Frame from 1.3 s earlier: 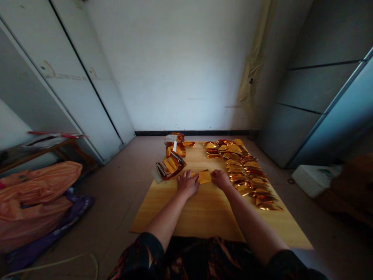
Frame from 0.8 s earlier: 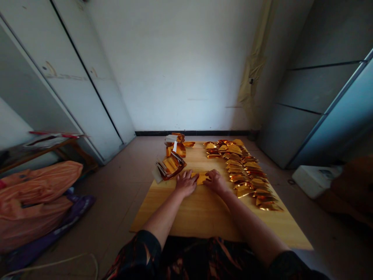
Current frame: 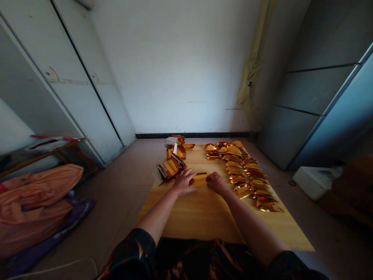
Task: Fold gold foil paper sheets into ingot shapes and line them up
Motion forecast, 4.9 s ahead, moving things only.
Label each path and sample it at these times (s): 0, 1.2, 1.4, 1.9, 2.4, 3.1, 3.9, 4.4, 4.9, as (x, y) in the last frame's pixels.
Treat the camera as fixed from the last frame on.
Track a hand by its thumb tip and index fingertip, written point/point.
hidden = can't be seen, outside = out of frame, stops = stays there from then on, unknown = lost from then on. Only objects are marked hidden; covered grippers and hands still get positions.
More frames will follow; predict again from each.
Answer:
left hand: (195, 189)/(196, 174) (194, 177)/(195, 176) (194, 177)/(194, 171) (193, 178)/(193, 171) (193, 177)/(194, 176) (196, 181)/(193, 179) (193, 180)/(194, 180) (193, 181)/(195, 176) (194, 185)/(197, 185)
right hand: (209, 183)/(206, 181) (206, 177)/(206, 178) (206, 176)/(207, 177) (208, 177)/(207, 178) (209, 177)/(207, 178) (203, 181)/(207, 177) (209, 179)/(208, 176) (208, 179)/(208, 176) (211, 182)/(208, 182)

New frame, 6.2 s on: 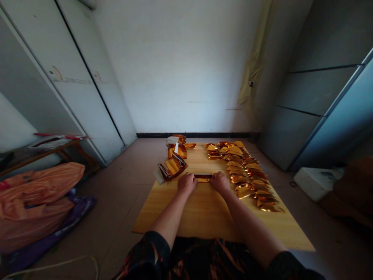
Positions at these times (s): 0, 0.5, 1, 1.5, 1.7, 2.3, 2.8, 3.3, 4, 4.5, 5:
left hand: (196, 179)/(194, 181) (195, 178)/(193, 178) (199, 178)/(200, 179) (199, 180)/(198, 179) (199, 180)/(198, 179) (195, 181)/(197, 179) (198, 185)/(199, 185) (198, 185)/(198, 173) (199, 185)/(199, 179) (199, 186)/(198, 175) (199, 186)/(197, 174)
right hand: (212, 179)/(212, 180) (211, 179)/(212, 179) (208, 175)/(207, 177) (204, 180)/(207, 177) (205, 181)/(208, 177) (210, 177)/(209, 177) (211, 180)/(210, 182) (211, 185)/(211, 174) (209, 185)/(210, 180) (211, 178)/(211, 182) (212, 178)/(211, 178)

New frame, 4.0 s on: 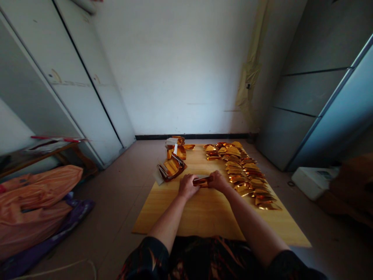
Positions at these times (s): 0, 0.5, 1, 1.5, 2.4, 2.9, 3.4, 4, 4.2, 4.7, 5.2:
left hand: (198, 185)/(198, 179) (198, 186)/(197, 175) (198, 186)/(197, 175) (197, 184)/(194, 177) (197, 185)/(193, 180) (197, 185)/(194, 176) (197, 185)/(196, 179) (198, 185)/(196, 180) (197, 185)/(196, 180) (195, 186)/(197, 184) (193, 192)/(197, 188)
right hand: (208, 185)/(209, 181) (210, 179)/(210, 182) (211, 178)/(210, 179) (212, 179)/(212, 176) (213, 179)/(210, 176) (212, 181)/(209, 179) (212, 181)/(208, 179) (209, 184)/(209, 182) (209, 185)/(209, 182) (213, 184)/(208, 184) (212, 188)/(211, 190)

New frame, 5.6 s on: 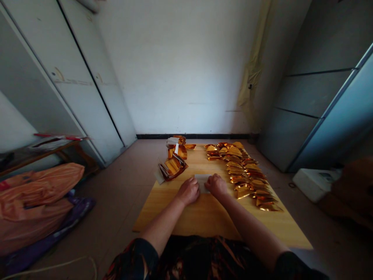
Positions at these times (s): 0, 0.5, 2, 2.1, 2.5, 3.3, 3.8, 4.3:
left hand: (198, 188)/(197, 191) (197, 184)/(197, 189) (197, 186)/(196, 182) (197, 186)/(196, 182) (197, 185)/(196, 184) (197, 184)/(197, 186) (197, 184)/(198, 184) (199, 185)/(201, 183)
right hand: (208, 183)/(209, 183) (215, 182)/(214, 181) (208, 180)/(205, 181) (207, 180)/(205, 181) (207, 181)/(207, 183) (211, 183)/(209, 184) (212, 181)/(210, 183) (211, 180)/(211, 182)

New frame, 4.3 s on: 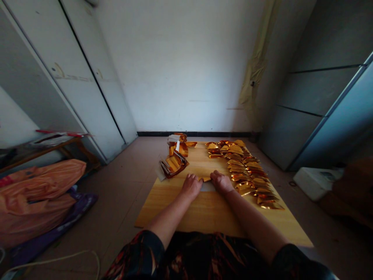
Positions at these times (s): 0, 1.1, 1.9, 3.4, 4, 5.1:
left hand: (200, 182)/(202, 181) (203, 184)/(204, 183) (202, 184)/(204, 183) (200, 184)/(204, 182) (205, 188)/(203, 184) (201, 190)/(203, 183)
right hand: (212, 178)/(211, 179) (212, 172)/(208, 170) (212, 174)/(209, 173) (216, 176)/(213, 175) (214, 186)/(208, 186) (211, 189)/(207, 184)

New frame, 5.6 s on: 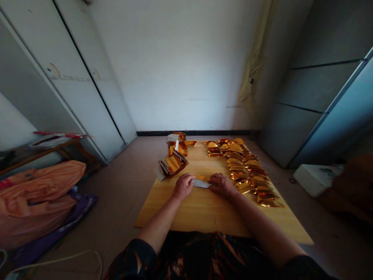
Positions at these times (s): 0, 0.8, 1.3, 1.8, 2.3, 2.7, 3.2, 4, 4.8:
gold foil paper sheet: (202, 183) (202, 183) (201, 177) (202, 177) (204, 176) stops
left hand: (192, 181)/(197, 179) (198, 190)/(201, 184) (193, 177)/(196, 174) (200, 185)/(206, 182) stops
right hand: (210, 187)/(207, 183) (210, 188)/(207, 183) (209, 179)/(208, 182) (211, 179)/(208, 179) (211, 176)/(209, 176) (213, 176)/(209, 172) (214, 179)/(214, 179) (213, 177)/(210, 176) (210, 178)/(209, 177)

